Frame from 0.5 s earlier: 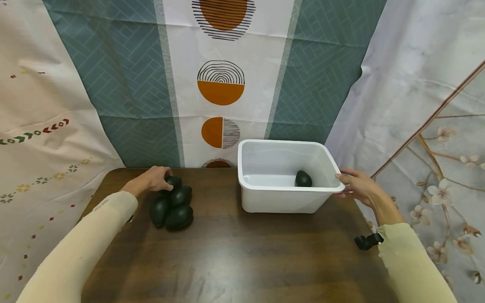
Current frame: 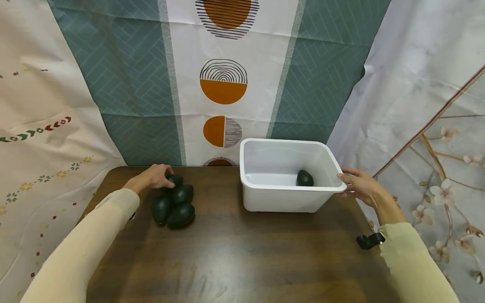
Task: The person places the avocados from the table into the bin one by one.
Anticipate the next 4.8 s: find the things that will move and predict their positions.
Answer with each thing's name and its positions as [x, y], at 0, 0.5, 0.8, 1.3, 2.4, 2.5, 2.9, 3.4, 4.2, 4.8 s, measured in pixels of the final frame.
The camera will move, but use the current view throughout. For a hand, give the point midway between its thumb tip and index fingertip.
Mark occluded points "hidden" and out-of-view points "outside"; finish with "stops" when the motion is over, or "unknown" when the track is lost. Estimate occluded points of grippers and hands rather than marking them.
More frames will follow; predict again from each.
dark green avocado: [173, 182] [172, 183] [172, 183] [173, 182] [173, 183] [173, 183] [178, 175] [200, 178] [210, 181] [214, 175]
left hand: [171, 180] [170, 181] [171, 182] [172, 182] [171, 183] [171, 182] [177, 175] [199, 179] [209, 183] [214, 176]

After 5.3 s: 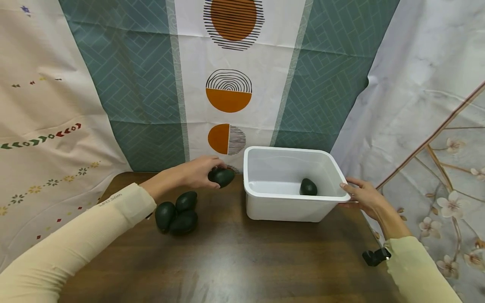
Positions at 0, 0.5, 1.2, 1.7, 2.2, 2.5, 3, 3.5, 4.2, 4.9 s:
dark green avocado: [221, 176] [222, 174] [230, 169] [237, 169] [243, 166] [247, 163] [249, 153] [255, 156] [261, 167] [261, 172]
left hand: [221, 178] [222, 175] [230, 171] [236, 170] [241, 167] [245, 162] [246, 151] [251, 154] [258, 166] [258, 170]

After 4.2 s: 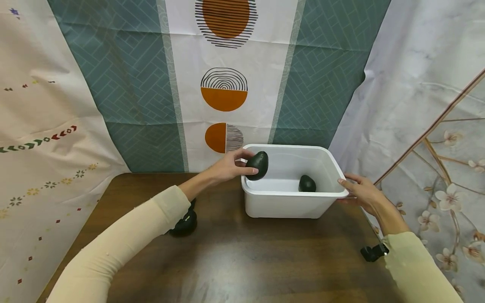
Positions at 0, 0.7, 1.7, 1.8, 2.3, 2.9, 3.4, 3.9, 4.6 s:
dark green avocado: [256, 166] [256, 171] [255, 170] [254, 171] [256, 172] [263, 190] stops
left hand: [254, 165] [254, 169] [252, 170] [252, 170] [253, 171] [251, 169] [243, 167] [233, 169] [226, 169]

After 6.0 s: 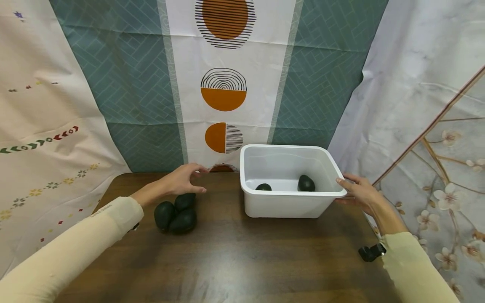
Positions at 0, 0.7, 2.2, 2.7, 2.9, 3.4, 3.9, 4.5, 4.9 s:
dark green avocado: [185, 201] [185, 201] [188, 198] [187, 198] [191, 193] [201, 189] [206, 189] [207, 185] [212, 184]
left hand: [205, 181] [191, 190] [189, 197] [189, 197] [193, 193] [204, 191] [209, 190] [210, 186] [214, 185]

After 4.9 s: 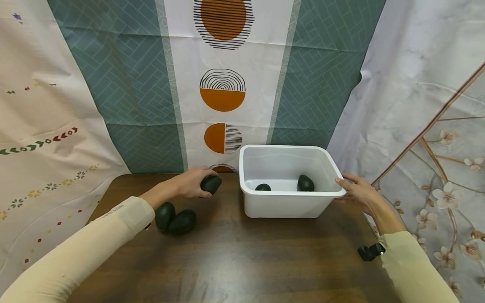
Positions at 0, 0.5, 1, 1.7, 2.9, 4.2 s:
dark green avocado: [211, 184] [218, 189] [219, 184] [220, 174] [223, 164] [245, 154]
left hand: [213, 185] [219, 190] [221, 185] [222, 174] [228, 164] [245, 150]

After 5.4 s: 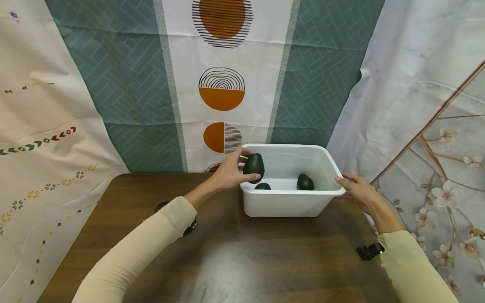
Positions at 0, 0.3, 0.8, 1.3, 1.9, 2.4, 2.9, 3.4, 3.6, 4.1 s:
dark green avocado: [254, 167] [255, 169] [254, 170] [258, 186] stops
left hand: [254, 165] [255, 167] [254, 167] [252, 166] [241, 170] [232, 170] [222, 170] [210, 177] [207, 180] [202, 191]

